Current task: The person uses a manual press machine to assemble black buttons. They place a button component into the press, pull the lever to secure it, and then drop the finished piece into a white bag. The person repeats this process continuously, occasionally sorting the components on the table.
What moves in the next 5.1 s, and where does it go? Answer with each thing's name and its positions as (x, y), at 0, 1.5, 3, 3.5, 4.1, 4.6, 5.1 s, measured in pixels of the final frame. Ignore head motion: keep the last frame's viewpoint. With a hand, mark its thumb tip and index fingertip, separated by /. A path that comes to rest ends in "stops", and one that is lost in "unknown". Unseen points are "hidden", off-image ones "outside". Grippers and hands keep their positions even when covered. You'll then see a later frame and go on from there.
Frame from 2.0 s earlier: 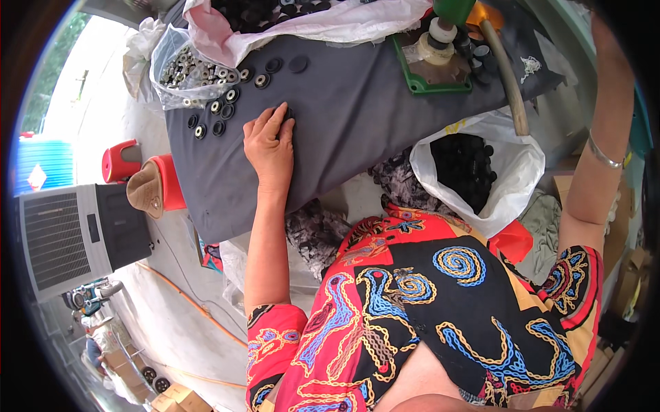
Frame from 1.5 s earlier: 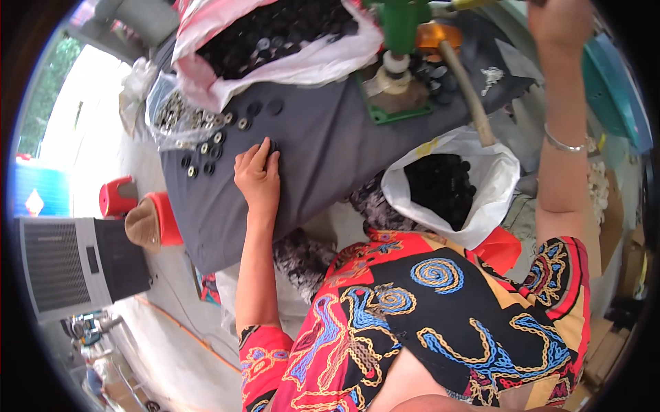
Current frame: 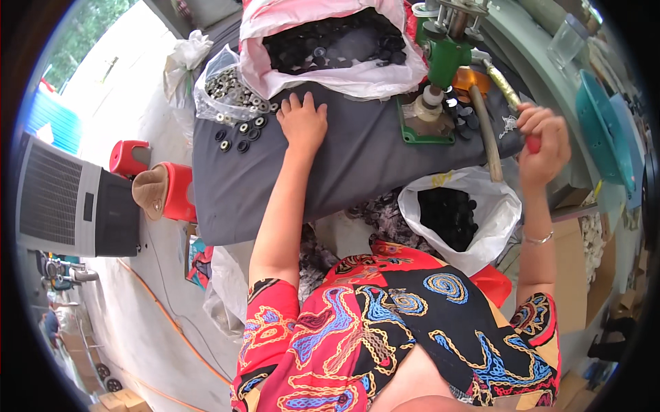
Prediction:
press lever with red knob: (505, 91) (513, 60) (517, 53) (501, 106) (514, 61) (523, 61) (516, 59)
black button cap: hidden (295, 135) (421, 105) hidden hidden hidden hidden
left hand: (326, 108)/(311, 93) (296, 141)/(295, 127) (428, 115)/(419, 81) (419, 116)/(409, 83) (294, 111)/(284, 103) (322, 128)/(322, 111) (314, 111)/(315, 99)
right hand: (547, 123)/(536, 132) (569, 48)/(561, 59) (572, 24)/(556, 37) (525, 152)/(516, 157) (566, 49)/(559, 65) (564, 34)/(552, 46) (550, 38)/(539, 44)

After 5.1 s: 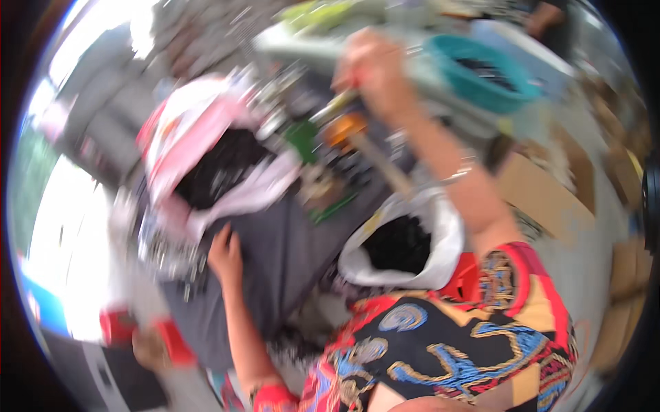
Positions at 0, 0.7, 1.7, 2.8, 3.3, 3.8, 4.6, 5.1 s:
press lever with red knob: (336, 105) (331, 104) (334, 103) (346, 125) (347, 105) (343, 105) (345, 105) (346, 100)
black button cap: (241, 248) (235, 262) (307, 189) hidden hidden hidden hidden hidden
black button with metal centre: (198, 269) (198, 269) (198, 269) (198, 267) (236, 265) stops
black button cap: (197, 295) (197, 295) (197, 295) hidden hidden (228, 294) hidden hidden
left hand: (233, 238)/(227, 227) (238, 263)/(232, 252) (314, 195)/(291, 172) (209, 264)/(196, 263) (244, 272)/(225, 261) (231, 296)/(225, 287) (230, 282)/(215, 271) (232, 282)/(220, 273)
right hand: (354, 55)/(351, 69) (370, 22)/(364, 52) (365, 25)/(359, 56) (402, 106)/(401, 124) (389, 52)/(388, 70) (385, 53)/(382, 70) (354, 73)/(354, 90) (359, 78)/(359, 96)

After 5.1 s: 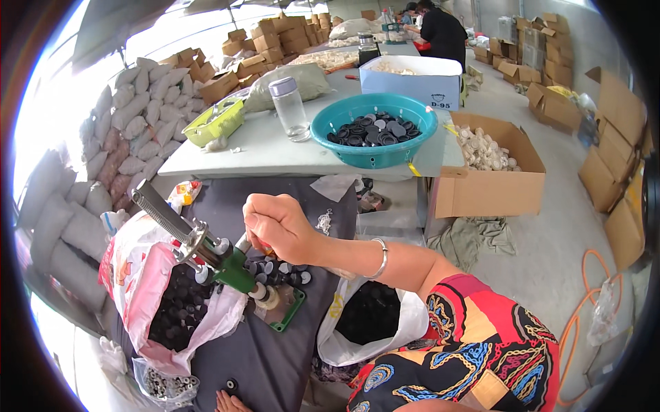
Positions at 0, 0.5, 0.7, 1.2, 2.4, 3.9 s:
left hand: (236, 395)/(223, 390) (230, 401)/(215, 397) outside/(230, 408) (235, 408)/(223, 402) (230, 397)/(219, 390) (225, 394)/(215, 388)
right hand: (248, 218)/(256, 232) (241, 221)/(251, 231) (241, 221)/(250, 231) (262, 188)/(267, 203) (242, 212)/(249, 226) (247, 211)/(251, 225)

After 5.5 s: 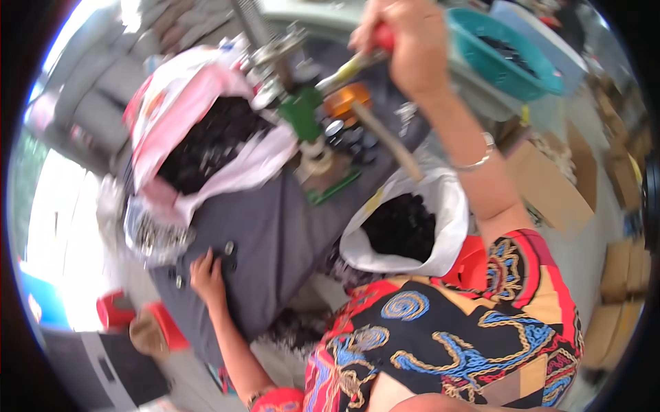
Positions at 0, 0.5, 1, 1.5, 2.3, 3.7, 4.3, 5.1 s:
press lever with red knob: (351, 68) (338, 69) (344, 80) (369, 123) (350, 71) (339, 78) (356, 104) (351, 77)
black button with metal centre: (229, 248) (229, 248) (229, 248) (229, 248) (229, 248) (297, 177) hidden hidden
left hand: (215, 266)/(206, 256) (303, 184)/(274, 160) (318, 161)/(284, 140) (298, 194)/(280, 172) (230, 262)/(219, 253) (306, 182)/(285, 161) (318, 163)/(286, 143) (177, 276)/(167, 276)
right hand: (375, 2)/(365, 31) outside/(364, 16) (400, 15)/(390, 43) (419, 150)/(413, 158) (395, 9)/(391, 28) outside/(384, 35) (421, 106)/(414, 123) (365, 27)/(360, 47)

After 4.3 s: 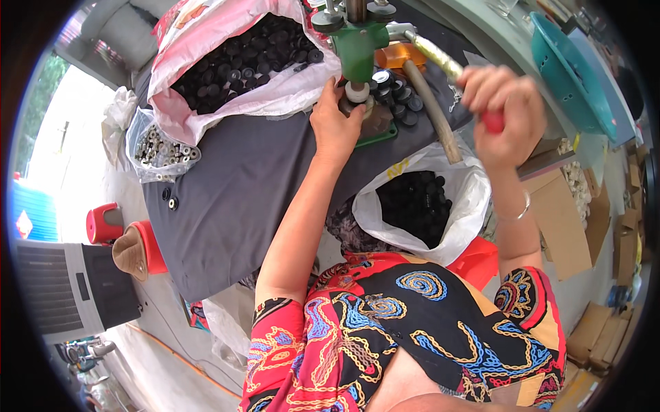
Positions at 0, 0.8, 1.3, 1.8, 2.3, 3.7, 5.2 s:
press lever with red knob: (441, 60) (427, 30) (423, 31) (419, 33) (415, 28) (433, 29) (449, 22)
black button cap: (166, 194) hidden hidden hidden hidden hidden (192, 200)
left hand: (362, 110)/(334, 79) (174, 191)/(164, 189) (186, 192)/(173, 189) (200, 194)/(183, 190) (193, 192)/(185, 185) (183, 214)/(175, 207) (198, 200)/(190, 191)
right hand: (509, 92)/(494, 105) outside/(469, 6) outside/(466, 4) outside/(460, 2) outside outside/(476, 5) outside/(513, 2)

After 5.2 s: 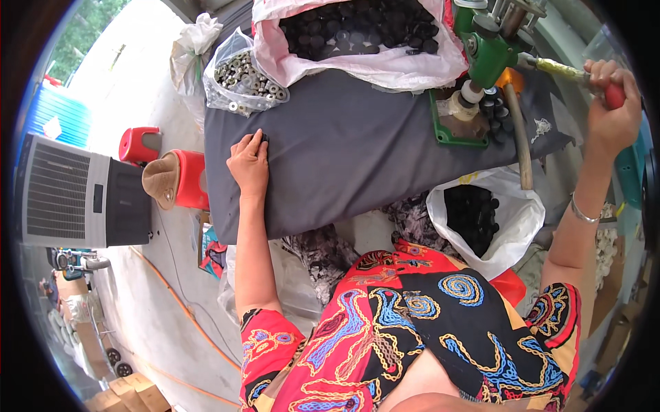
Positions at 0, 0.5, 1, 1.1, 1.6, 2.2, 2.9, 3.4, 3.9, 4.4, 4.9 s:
press lever with red knob: (560, 69) (562, 72) (565, 75) (562, 69) (570, 77) (567, 71) (550, 112) (569, 78) (547, 32) stops
orange mallet with wooden handle: (518, 122) (518, 122) (518, 122) (518, 122) (518, 122) (518, 122) (518, 122) (518, 122) (527, 121) (522, 99) (540, 105)
black button cap: (264, 139) (265, 136) (264, 137) (263, 137) (262, 138) (452, 106) hidden hidden hidden hidden hidden
left hand: (265, 143)/(260, 131) (267, 141)/(262, 130) (266, 142)/(264, 130) (265, 144)/(262, 132) (261, 141)/(257, 129) (453, 116)/(444, 83) (465, 112)/(448, 74) (431, 125)/(422, 94) (450, 126)/(445, 94) (467, 153)/(475, 126) (480, 171)/(491, 146)

